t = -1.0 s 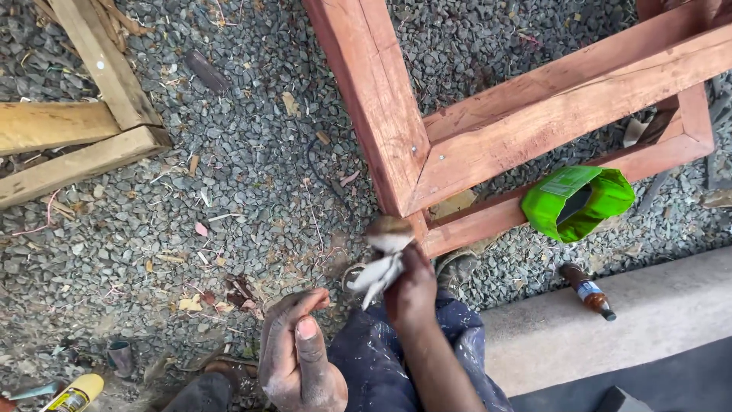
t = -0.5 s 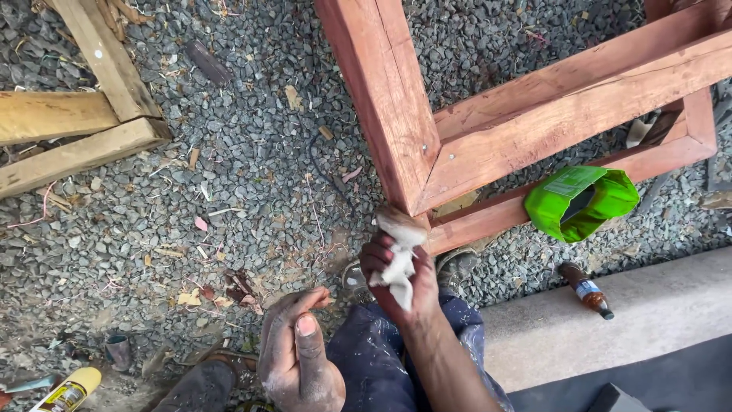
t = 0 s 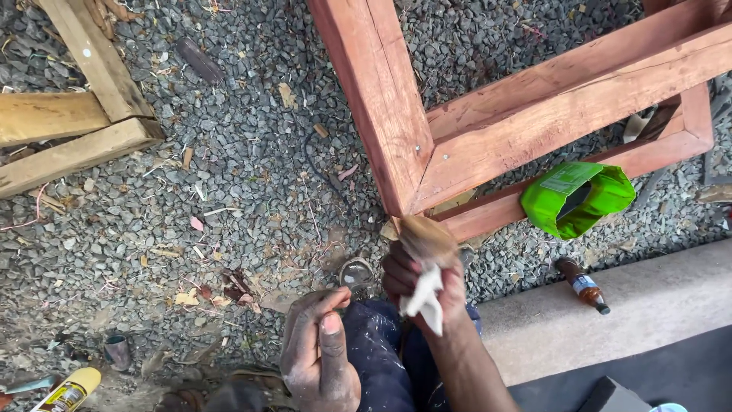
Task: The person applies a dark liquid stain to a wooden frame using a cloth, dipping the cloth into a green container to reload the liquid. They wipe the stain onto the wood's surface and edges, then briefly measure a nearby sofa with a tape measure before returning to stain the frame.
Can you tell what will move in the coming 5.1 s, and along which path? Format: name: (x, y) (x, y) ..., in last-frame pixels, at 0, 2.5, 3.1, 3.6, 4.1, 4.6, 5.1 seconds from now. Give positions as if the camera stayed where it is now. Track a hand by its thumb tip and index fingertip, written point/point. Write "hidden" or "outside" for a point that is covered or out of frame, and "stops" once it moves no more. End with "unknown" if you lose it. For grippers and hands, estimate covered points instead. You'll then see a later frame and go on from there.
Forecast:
stained white cloth pad: (428, 261) (603, 241) (601, 222) (599, 206) (593, 201) (605, 204) (602, 207)
left hand: (327, 317)/(343, 295) (580, 251)/(564, 246) (588, 250)/(569, 242) (596, 225)/(569, 210) (603, 218)/(589, 195) (591, 221)/(576, 201) (587, 224)/(575, 203)
right hand: (446, 247)/(409, 242) (610, 215)/(598, 223) (577, 195)/(582, 180) (614, 201)/(608, 203) (603, 196)/(602, 198) (616, 203)/(610, 202) (611, 201)/(604, 204)

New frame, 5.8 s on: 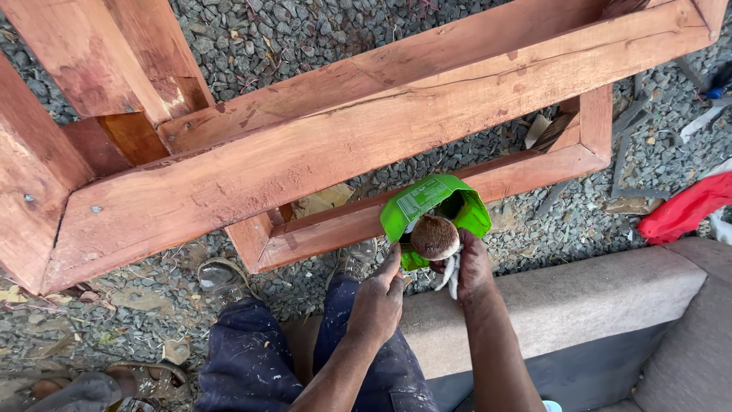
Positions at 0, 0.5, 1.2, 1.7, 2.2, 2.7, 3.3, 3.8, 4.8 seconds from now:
stained white cloth pad: (437, 243) (434, 240) (438, 234) (476, 252) (158, 78) (201, 150) (189, 154) (182, 152) (42, 72)
left hand: (398, 274)/(396, 243) (398, 276)/(396, 245) (397, 280)/(395, 246) (375, 301)/(384, 274) outside outside outside outside outside
right hand: (451, 232)/(449, 243) (450, 224)/(441, 228) (449, 233)/(453, 237) (503, 236)/(458, 226) (161, 66)/(149, 59) (181, 145)/(185, 145) (177, 143)/(185, 152) (160, 155)/(170, 161) (65, 60)/(89, 75)

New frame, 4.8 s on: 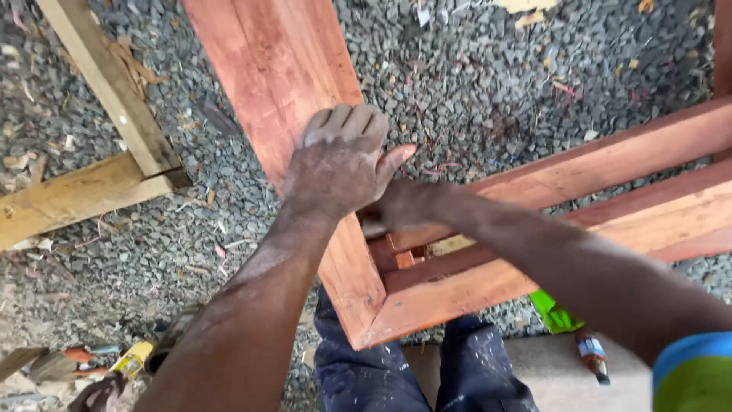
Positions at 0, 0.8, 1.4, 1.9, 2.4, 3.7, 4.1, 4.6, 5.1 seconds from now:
stained white cloth pad: (372, 224) (412, 252) (413, 209) (642, 347) (593, 350) outside outside outside hidden
green plastic container: (556, 311) (556, 311) (556, 311) (556, 311) (618, 316) outside outside outside hidden
left hand: (411, 154)/(372, 143) (408, 158)/(370, 147) (410, 156)/(377, 143) (573, 355)/(564, 335) (602, 306)/(557, 272) outside outside outside unknown
right hand: (392, 222)/(389, 221) (412, 245)/(406, 250) (419, 197)/(417, 211) (632, 355)/(651, 338) (625, 345)/(612, 328) outside outside outside unknown

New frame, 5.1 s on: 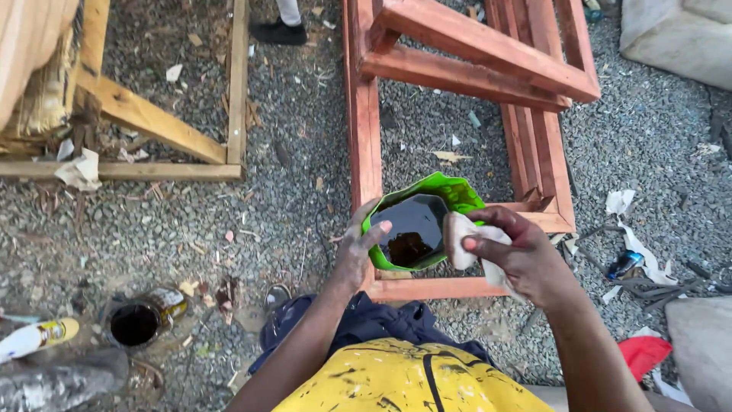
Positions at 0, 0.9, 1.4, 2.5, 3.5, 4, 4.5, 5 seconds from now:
stained white cloth pad: (469, 244) (435, 256) (476, 274) (502, 260) (360, 266) (356, 272) (334, 256) (354, 284)
green plastic container: (420, 224) (431, 252) (454, 254) (478, 245) (292, 234) (269, 239) (272, 255) (269, 258)
left hand: (392, 226)/(382, 199) (407, 239)/(398, 213) (434, 229)/(423, 218) (454, 223)/(445, 215) (270, 247)/(268, 238) (258, 259)/(255, 252) (265, 274)/(260, 269) (265, 278)/(260, 274)
right hand: (462, 247)/(464, 219) (435, 250)/(434, 239) (480, 262)/(465, 260) (482, 241)/(487, 245) (362, 242)/(353, 248) (360, 256)/(349, 267) (331, 247)/(332, 255) (347, 287)/(350, 278)

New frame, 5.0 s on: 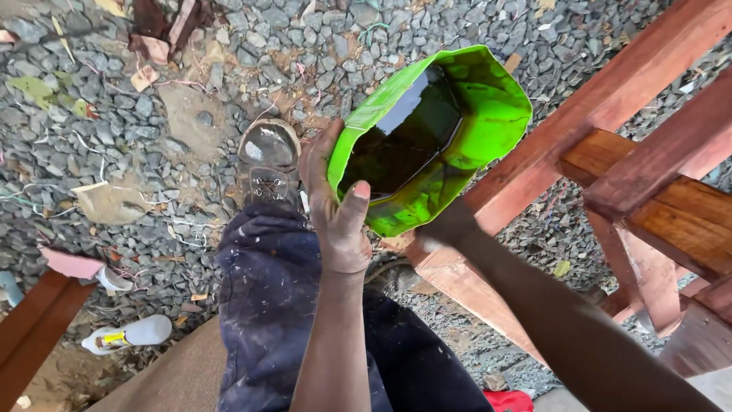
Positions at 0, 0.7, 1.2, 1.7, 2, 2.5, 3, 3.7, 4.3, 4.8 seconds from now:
green plastic container: (428, 137) (412, 134) (427, 135) (433, 162) (432, 151) (436, 153) (453, 161) (459, 147) (486, 139) (481, 134)
left hand: (363, 188)/(333, 129) (359, 193)/(314, 124) (374, 194)/(326, 121) (383, 204)/(342, 134) (380, 201)/(339, 131) (386, 198)/(344, 129) (404, 202)/(365, 132) (415, 192)/(372, 121) (440, 177)/(400, 114) (436, 171)/(393, 104)
right hand: (412, 236)/(422, 222) (414, 222)/(425, 217) (374, 268)/(380, 272) (514, 131)/(511, 141) (379, 255)/(379, 269) (453, 221)/(465, 223) (466, 180)/(471, 180) (503, 161)/(503, 162) (443, 247)/(448, 246) (510, 140)/(502, 147)

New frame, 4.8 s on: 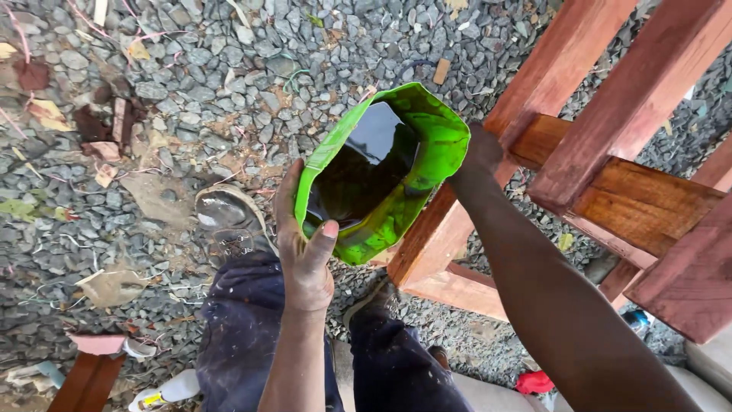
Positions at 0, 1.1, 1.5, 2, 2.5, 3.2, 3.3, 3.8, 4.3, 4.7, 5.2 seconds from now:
stained white cloth pad: hidden (390, 156) (384, 158) (429, 192) (397, 180) (402, 172) (418, 175) (397, 213) (394, 211) (425, 213) (586, 89)
green plastic container: (381, 172) (360, 178) (360, 173) (347, 181) (343, 180) (352, 177) (349, 175) (345, 170) (348, 177) (356, 148) (310, 53)
left hand: (338, 224)/(296, 162) (339, 211)/(299, 144) (336, 211)/(303, 143) (318, 196)/(290, 142) (311, 191)/(290, 142) (323, 184)/(302, 138) (322, 181)/(301, 137) (318, 170)/(299, 133) (325, 164)/(314, 129) (318, 144)/(300, 106) (211, 77)/(200, 19)
right hand: (459, 138)/(455, 146) (392, 171)/(398, 143) (396, 173)/(392, 147) (431, 166)/(409, 160) (403, 187)/(399, 173) (398, 167)/(393, 146) (422, 150)/(412, 138) (390, 190)/(378, 186) (365, 192)/(376, 198) (392, 185)/(388, 194) (563, 2)/(514, 61)

